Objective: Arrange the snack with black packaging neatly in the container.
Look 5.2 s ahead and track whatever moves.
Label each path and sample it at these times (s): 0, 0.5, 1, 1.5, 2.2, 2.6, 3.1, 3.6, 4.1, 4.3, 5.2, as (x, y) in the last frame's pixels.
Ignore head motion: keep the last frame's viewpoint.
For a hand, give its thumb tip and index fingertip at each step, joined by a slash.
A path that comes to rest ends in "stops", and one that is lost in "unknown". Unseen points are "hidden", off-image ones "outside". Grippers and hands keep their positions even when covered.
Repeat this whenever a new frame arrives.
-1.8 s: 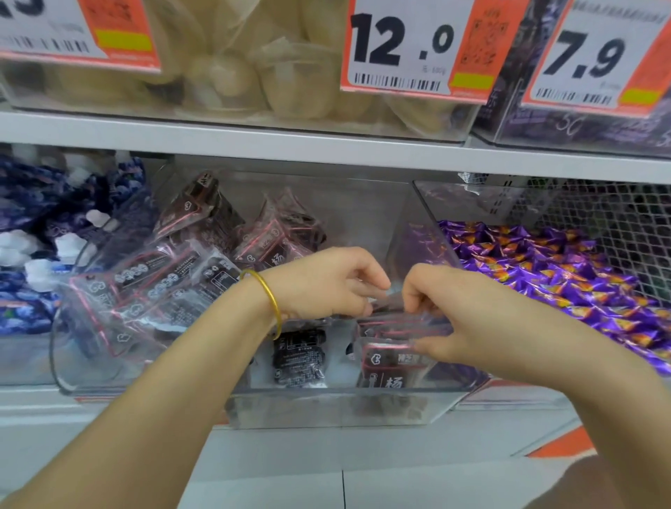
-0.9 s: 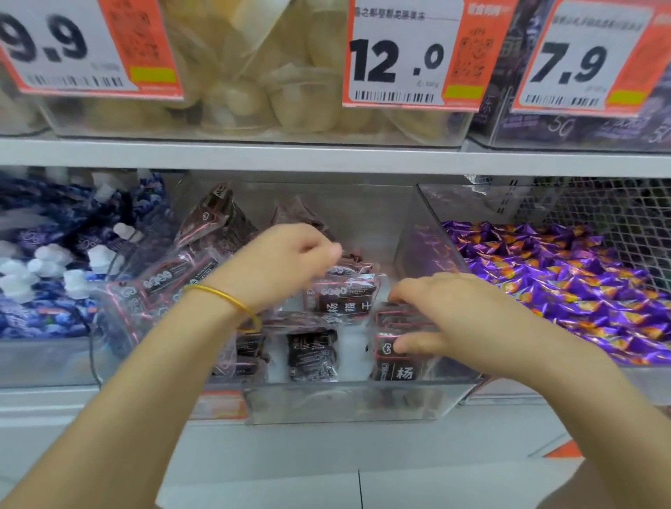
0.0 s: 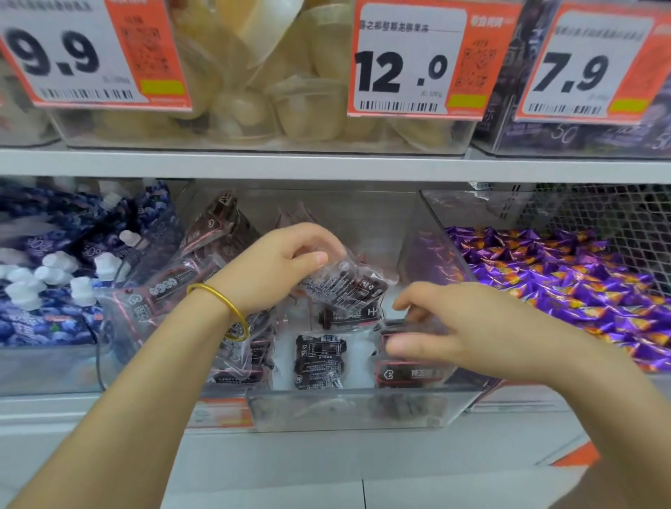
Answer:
black snack packet: (344, 285) (372, 274) (384, 259) (391, 285) (390, 300) (396, 299) (402, 308) stops
black snack packet: (351, 313) (351, 313) (351, 313) (351, 313) (347, 299) (345, 294) (346, 292) (349, 289) (352, 292) (365, 282) (396, 286)
left hand: (327, 253)/(347, 256) (361, 301)/(381, 236) (355, 281)/(347, 236) (352, 266)/(355, 236) (392, 259)/(385, 259) (320, 292)/(314, 268) (312, 294)/(322, 282) (321, 301)/(311, 265) (332, 306)/(316, 275) (341, 283)/(330, 260) (343, 268)/(353, 270)
right hand: (385, 347)/(387, 306) (398, 247)/(402, 238) (401, 249)/(404, 204) (386, 269)/(376, 234) (388, 299)/(394, 254) (391, 293)/(382, 266) (392, 256)/(378, 263) (406, 262)/(378, 265) (396, 271)/(389, 272) (413, 274)/(382, 274) (399, 252)/(386, 242)

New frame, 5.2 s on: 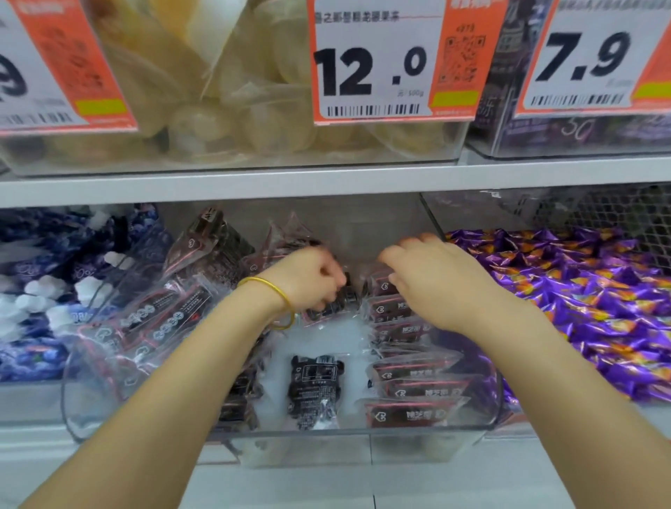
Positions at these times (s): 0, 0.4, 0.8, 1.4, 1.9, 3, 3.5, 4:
black snack packet: (316, 389) (315, 392) (313, 381) (321, 313) (326, 260) (387, 244) (377, 268) (388, 271)
black snack packet: hidden (311, 288) (311, 288) (311, 288) (311, 288) (311, 288) (318, 287) (307, 236)
left hand: (336, 283)/(347, 285) (325, 402)/(325, 351) (331, 374)/(332, 332) (310, 268)/(326, 284) (322, 277)/(332, 287) (333, 244)/(328, 230) (312, 285)/(309, 250) (295, 205)/(287, 212)
right hand: (395, 266)/(381, 254) (401, 269)/(378, 251) (400, 269)/(373, 249) (389, 275)/(381, 255) (364, 266)/(379, 183) (402, 233)/(401, 218) (406, 251)/(389, 246) (412, 260)/(397, 258)

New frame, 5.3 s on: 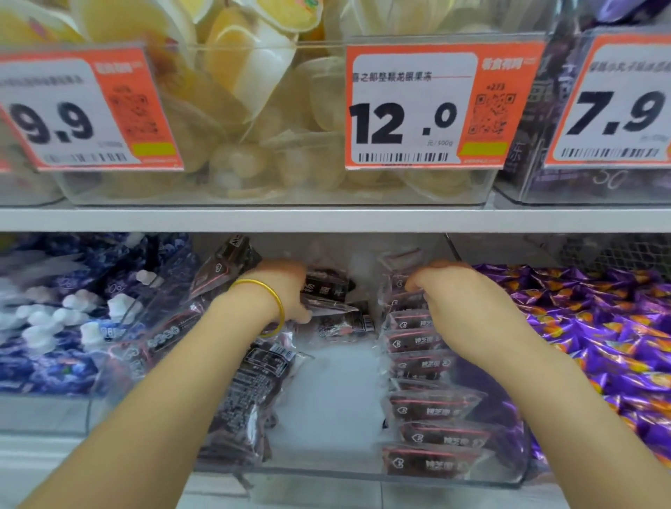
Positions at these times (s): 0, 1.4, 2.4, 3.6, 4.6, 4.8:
black snack packet: (323, 287) (358, 244) (417, 270) hidden hidden hidden
black snack packet: (257, 383) hidden hidden (260, 363) (201, 331) (223, 355)
left hand: (307, 308)/(296, 292) (349, 226)/(342, 222) (403, 257)/(406, 267) (170, 340)/(167, 305) (149, 300)/(132, 252) (128, 320)/(119, 314)
right hand: (448, 293)/(409, 280) (452, 277)/(441, 271) (449, 280)/(433, 273) (259, 360)/(266, 331) (210, 330)/(200, 294) (223, 375)/(218, 344)

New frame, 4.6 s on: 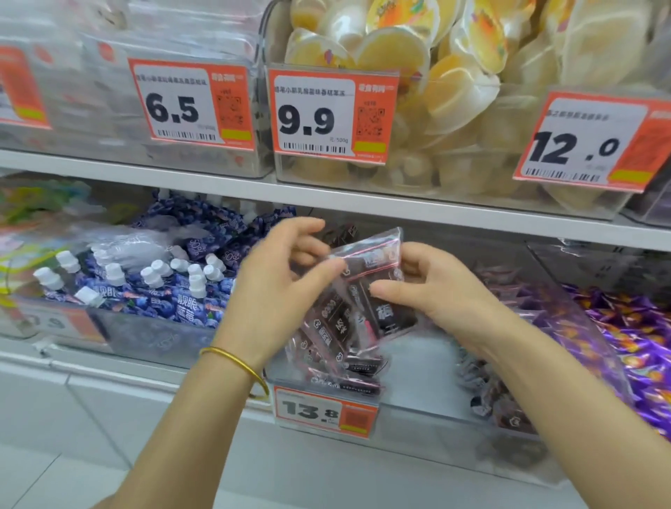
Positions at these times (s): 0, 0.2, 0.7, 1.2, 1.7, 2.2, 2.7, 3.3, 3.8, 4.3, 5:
black snack packet: (374, 289) (366, 316) (345, 335) (414, 300) (437, 380) (460, 388) stops
black snack packet: hidden hidden (300, 322) (308, 299) (406, 293) (471, 338) (449, 339) stops
black snack packet: (336, 249) (336, 249) (336, 249) (336, 249) (336, 249) (336, 249) (338, 256) (448, 278) (454, 331) (453, 339) (453, 339)
black snack packet: hidden hidden hidden hidden hidden hidden hidden hidden (413, 272) (408, 281) (427, 280)
left hand: (337, 260)/(326, 222) (298, 276)/(287, 271) (297, 308)/(272, 296) (296, 258)/(286, 268) (394, 242)/(385, 241) (468, 330)/(465, 341) (424, 310)/(429, 323) (459, 347)/(457, 344) (439, 322)/(437, 314) (433, 326)/(444, 327) (433, 330)/(442, 333)
right hand: (368, 292)/(361, 263) (364, 331)/(357, 307) (354, 356)/(340, 314) (407, 320)/(411, 275) (429, 401)/(429, 345) (484, 344)/(477, 346) (335, 246)/(350, 275) (448, 262)/(447, 249) (433, 316)/(429, 322) (408, 277)/(392, 271) (428, 268)/(413, 250)

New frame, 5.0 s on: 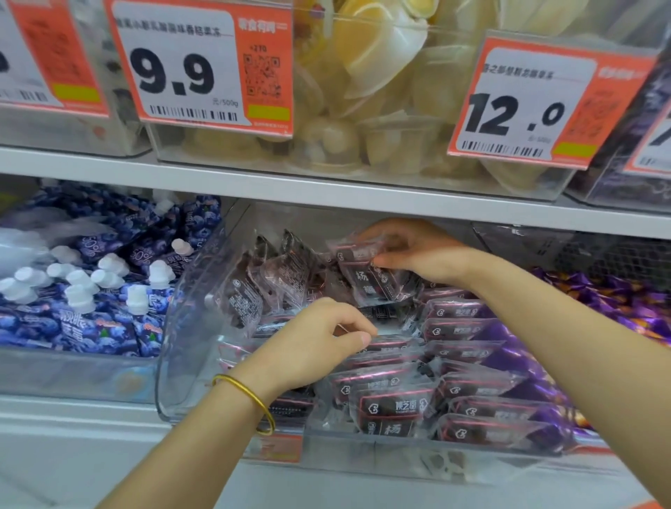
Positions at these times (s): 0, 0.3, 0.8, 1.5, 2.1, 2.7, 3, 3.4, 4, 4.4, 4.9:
black snack packet: (367, 273) (362, 292) (378, 323) (372, 328) (377, 329) (382, 339) (386, 351) (394, 350) stops
black snack packet: hidden hidden hidden (341, 293) (359, 287) (363, 306) (365, 291) (370, 311) (381, 321) (388, 328) (388, 328)
black snack packet: (288, 273) (288, 273) (288, 273) (288, 273) (288, 273) (288, 273) (288, 273) (288, 273) (276, 266) (302, 239) (370, 283)
left hand: (372, 331)/(382, 332) (371, 332)/(328, 255) (370, 336)/(366, 318) (372, 341)/(368, 320) (374, 338)/(371, 320) (375, 349)/(375, 319) (371, 338)/(374, 318) (378, 320)/(355, 272) (377, 324)/(379, 301) (376, 323)/(376, 300) (379, 323)/(371, 298)
right hand: (368, 259)/(352, 239) (373, 281)/(376, 265) (365, 290)/(345, 285) (344, 323)/(340, 294) (379, 282)/(382, 268) (353, 303)/(345, 275) (367, 298)/(347, 280) (371, 296)/(350, 283) (261, 271)/(266, 240) (318, 245)/(321, 239) (377, 275)/(353, 260)

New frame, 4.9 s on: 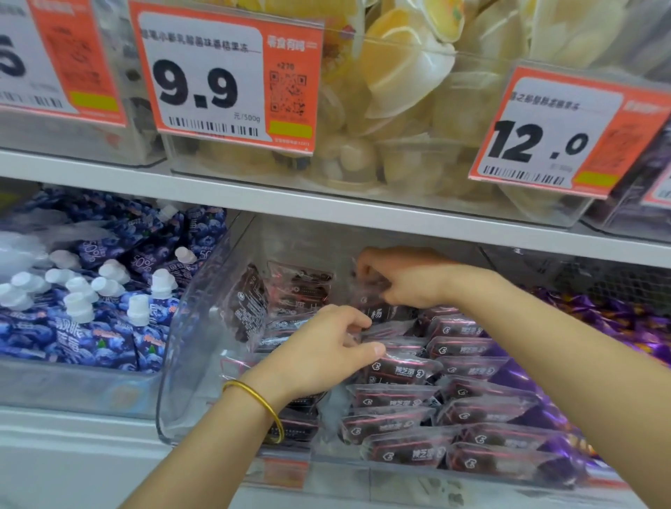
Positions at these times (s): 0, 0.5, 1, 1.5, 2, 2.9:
black snack packet: (375, 299) (377, 314) (374, 312) (375, 313) (385, 316) (385, 316)
black snack packet: (247, 304) (243, 301) (238, 297) (299, 282) (365, 274) (374, 274)
left hand: (386, 342)/(377, 315) (262, 311)/(265, 275) (290, 293)/(295, 290) (281, 258)/(299, 236) (348, 272)/(353, 263) (339, 293)/(350, 279)
right hand: (383, 292)/(359, 275) (371, 312)/(362, 286) (370, 311)/(362, 286) (373, 311)/(364, 283) (384, 297)/(395, 278) (379, 269)/(380, 266)

